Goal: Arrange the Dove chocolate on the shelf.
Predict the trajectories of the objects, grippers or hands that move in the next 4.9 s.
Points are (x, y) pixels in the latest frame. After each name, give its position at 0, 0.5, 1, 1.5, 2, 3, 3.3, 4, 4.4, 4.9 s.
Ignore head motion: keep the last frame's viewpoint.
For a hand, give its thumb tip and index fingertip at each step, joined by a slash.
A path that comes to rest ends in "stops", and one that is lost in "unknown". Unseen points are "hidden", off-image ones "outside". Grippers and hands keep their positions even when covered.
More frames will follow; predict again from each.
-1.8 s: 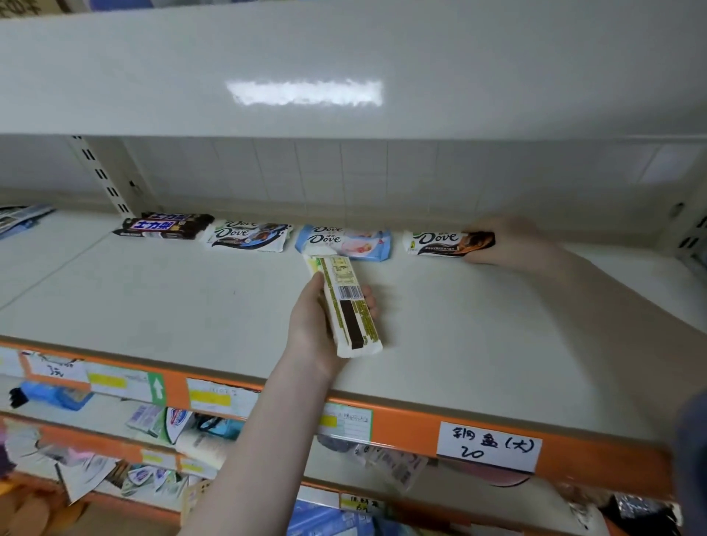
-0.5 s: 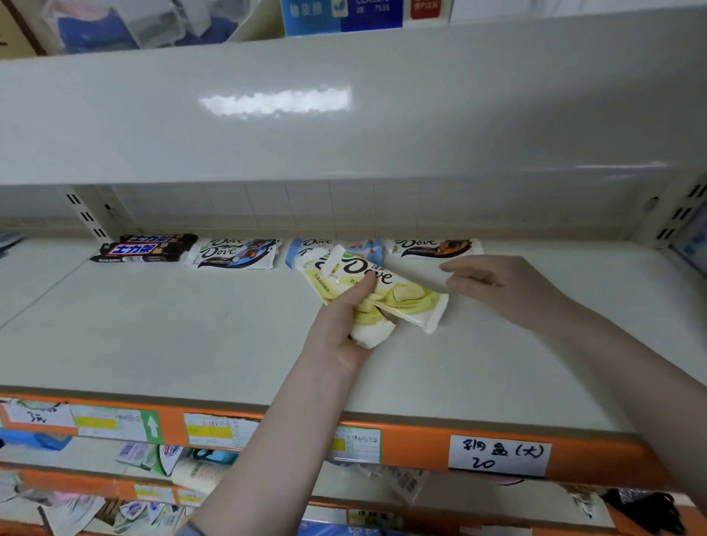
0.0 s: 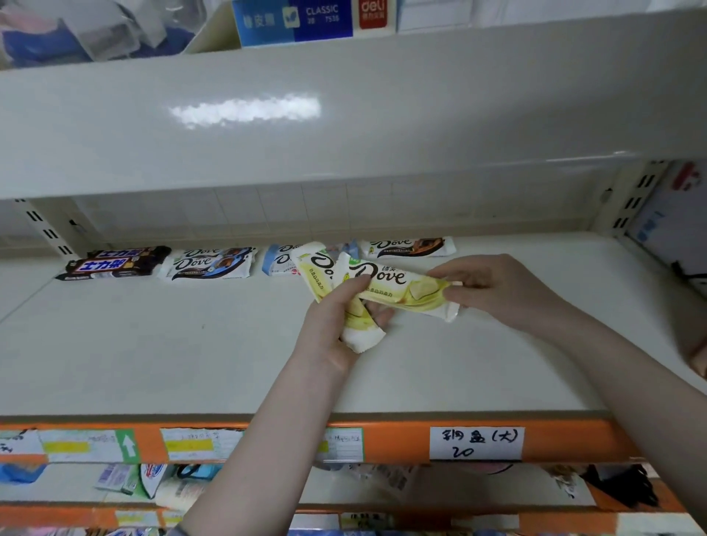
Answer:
yellow Dove bar: (400, 287) (439, 290) (502, 238) (498, 240) (493, 241) (514, 237) stops
yellow Dove bar: (340, 301) (377, 301) (384, 302) (387, 301) (395, 300) (457, 285) (480, 294) (506, 252) (500, 251) (521, 254)
left hand: (379, 283)/(377, 279) (418, 295)/(419, 291) (414, 294)/(410, 298) (415, 297)/(410, 296) (418, 290)/(419, 295) (440, 277)/(436, 271) (456, 291)/(446, 280) (470, 322)/(441, 314) (473, 318)/(442, 308) (369, 334)/(339, 316)
right hand: (444, 293)/(425, 278) (452, 304)/(442, 267) (519, 252)/(518, 238) (517, 249)/(506, 231) (509, 244)/(497, 229) (475, 297)/(470, 268) (494, 311)/(482, 272) (520, 263)/(514, 238) (517, 261)/(507, 237) (426, 320)/(425, 302)

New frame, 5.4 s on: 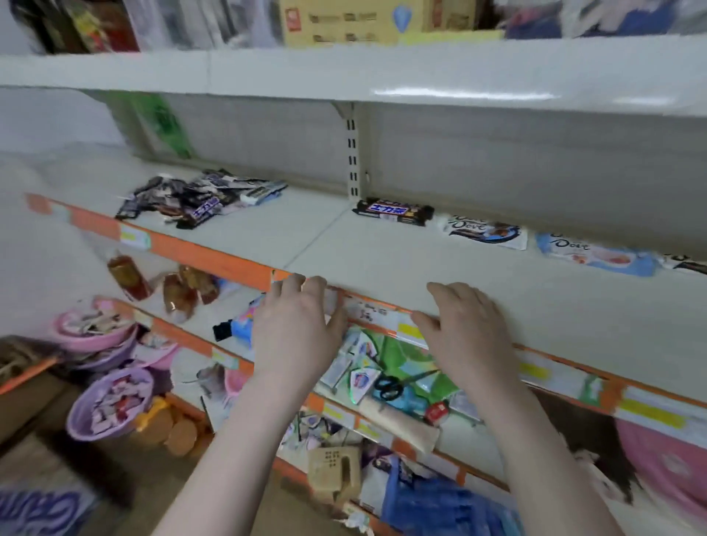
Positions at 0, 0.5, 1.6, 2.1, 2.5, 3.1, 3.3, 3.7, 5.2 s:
white and blue hazelnut Dove bar: (263, 192) (263, 192) (255, 187) (254, 196) (246, 200) (238, 199) (239, 200) (316, 203) (438, 254)
white and blue hazelnut Dove bar: hidden (194, 175) (226, 179) (218, 177) (220, 182) (210, 167) (192, 174) (235, 189) (380, 244)
white and blue hazelnut Dove bar: hidden hidden hidden hidden (218, 184) (215, 154) (194, 163) (244, 206) (369, 229)
left hand: (342, 305)/(319, 290) (198, 239)/(182, 228) (242, 165)/(226, 176) (221, 186)/(225, 185) (226, 190)/(229, 189) (217, 180)/(224, 182) (202, 182)/(212, 181) (248, 200)/(271, 192) (409, 258)/(406, 248)
right hand: (413, 303)/(427, 276) (256, 241)/(270, 229) (247, 183)/(270, 190) (247, 203)/(266, 207) (247, 210)/(255, 208) (252, 208)/(253, 204) (257, 213)/(253, 207) (338, 223)/(332, 215) (455, 289)/(462, 253)

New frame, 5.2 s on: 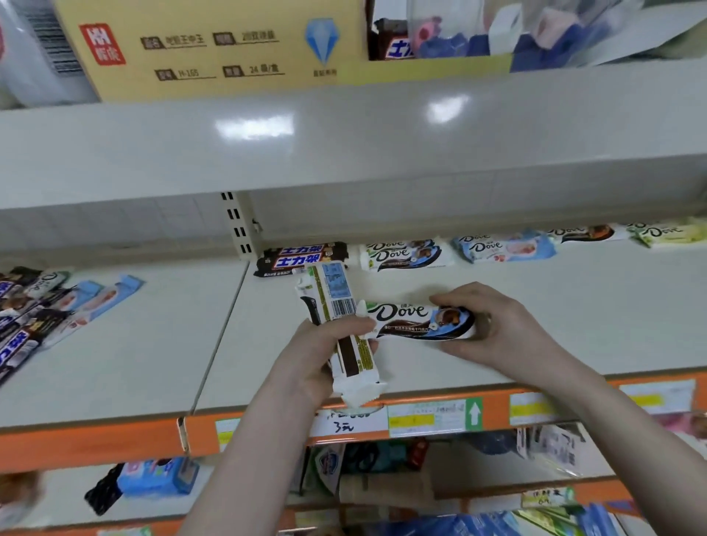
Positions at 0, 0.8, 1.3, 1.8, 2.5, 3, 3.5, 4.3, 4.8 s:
white and blue hazelnut Dove bar: (422, 320) (428, 270) (413, 268) (408, 266) (414, 263) stops
white and blue hazelnut Dove bar: (344, 329) (376, 330) (372, 330) (376, 323) (456, 318) (450, 279) (486, 292) (453, 275) (412, 281)
white and blue hazelnut Dove bar: (315, 309) (370, 334) (357, 332) (357, 322) (431, 319) (449, 314) (455, 325) (432, 345) (418, 336)
left hand: (378, 329)/(371, 319) (358, 288)/(379, 292) (354, 291)/(377, 291) (366, 286)/(387, 292) (462, 316)/(460, 298) (452, 287)/(455, 282) (430, 312)/(415, 284) (425, 364)/(407, 325) (412, 351)/(396, 314)
right hand: (438, 344)/(429, 300) (445, 288)/(434, 255) (431, 280)/(422, 259) (428, 270)/(417, 257) (464, 277)/(452, 258) (469, 322)/(461, 265) (505, 305)/(490, 275) (486, 293)/(476, 266) (444, 296)/(434, 267)

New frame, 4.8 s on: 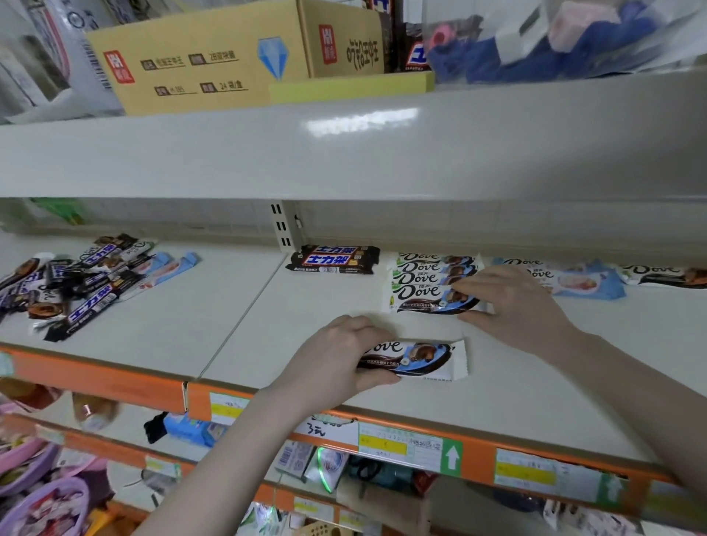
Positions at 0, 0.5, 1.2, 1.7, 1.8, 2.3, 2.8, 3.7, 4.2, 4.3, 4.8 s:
white and blue hazelnut Dove bar: (433, 298) (436, 297) (450, 294) stops
white and blue hazelnut Dove bar: (407, 358) (411, 345) (430, 320) (441, 311) stops
brown Snickers bar: (93, 304) (93, 304) (93, 304) (93, 304) (93, 304) (93, 304) (93, 304) (104, 303) (147, 290) stops
light blue and pink Dove bar: (162, 274) (162, 274) (162, 274) (162, 274) (162, 274) (162, 274) (162, 274) (162, 274) (164, 259) (165, 257) (147, 255)
white and orange Dove bar: (44, 308) (44, 308) (44, 308) (44, 308) (44, 308) (44, 308) (44, 308) (72, 305) (60, 300) (50, 295) (12, 299)
left hand: (402, 373)/(399, 331) (406, 358)/(402, 319) (425, 329)/(419, 291) (434, 326)/(422, 297) (434, 328)/(420, 300) (274, 347)/(251, 335) (56, 327)/(39, 316) (66, 295)/(36, 287) (66, 297)/(37, 276) (56, 297)/(29, 285) (19, 300)/outside
right hand: (465, 321)/(458, 288) (465, 315)/(461, 288) (510, 315)/(507, 292) (521, 367)/(528, 350) (519, 374)/(526, 356) (368, 359)/(384, 329) (134, 306)/(160, 279) (80, 301)/(117, 289) (124, 280)/(160, 274) (121, 276)/(164, 273) (127, 274)/(143, 264)

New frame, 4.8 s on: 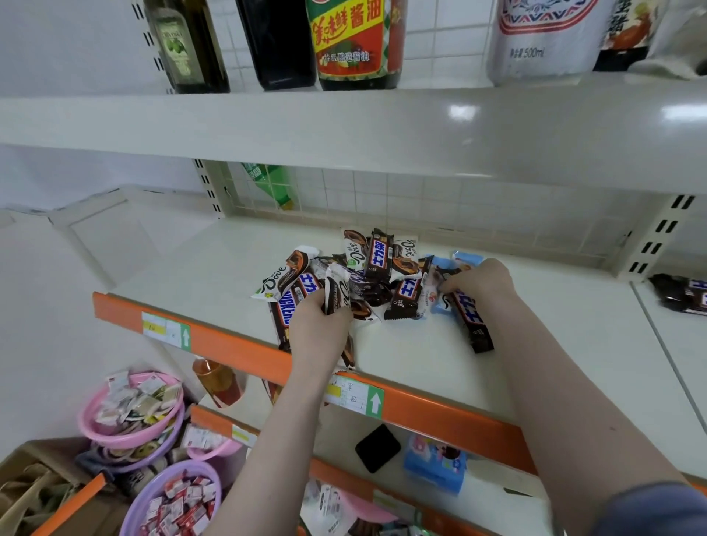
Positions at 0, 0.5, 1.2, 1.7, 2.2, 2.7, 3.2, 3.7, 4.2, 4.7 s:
brown Snickers bar: (468, 313) (463, 307) (548, 374) outside outside outside outside outside outside outside
light blue and pink Dove bar: (461, 266) (446, 269) (498, 302) outside outside outside outside outside outside outside
white and orange Dove bar: (339, 309) (347, 308) (426, 309) outside outside hidden hidden hidden hidden hidden
left hand: (344, 311)/(342, 315) (354, 306)/(358, 304) (437, 288)/(432, 280) outside outside outside outside outside outside outside
right hand: (443, 288)/(456, 277) (437, 284)/(456, 279) (522, 318)/(527, 306) outside outside outside outside outside outside outside

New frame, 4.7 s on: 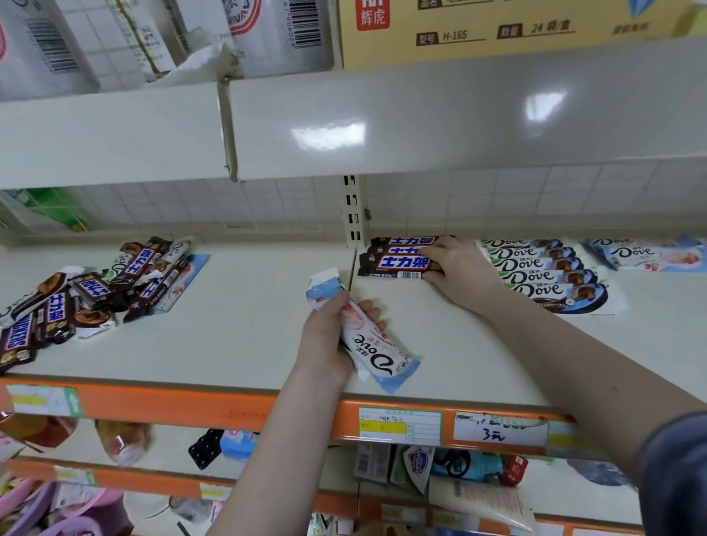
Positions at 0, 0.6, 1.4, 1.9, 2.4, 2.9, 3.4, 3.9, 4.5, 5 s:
light blue and pink Dove bar: (363, 335) (363, 325) outside outside outside outside outside (701, 275) (680, 268) outside
white and orange Dove bar: hidden hidden (623, 313) outside outside outside (691, 325) (665, 334) (669, 313) outside
left hand: (354, 293)/(358, 299) (343, 280)/(355, 281) (699, 284)/(666, 270) outside outside outside outside/(706, 302) (659, 300)/(676, 299) (646, 269)/(679, 272) outside
right hand: (422, 270)/(421, 249) (442, 262)/(438, 249) outside outside outside outside outside outside/(697, 261) outside/(694, 262) outside

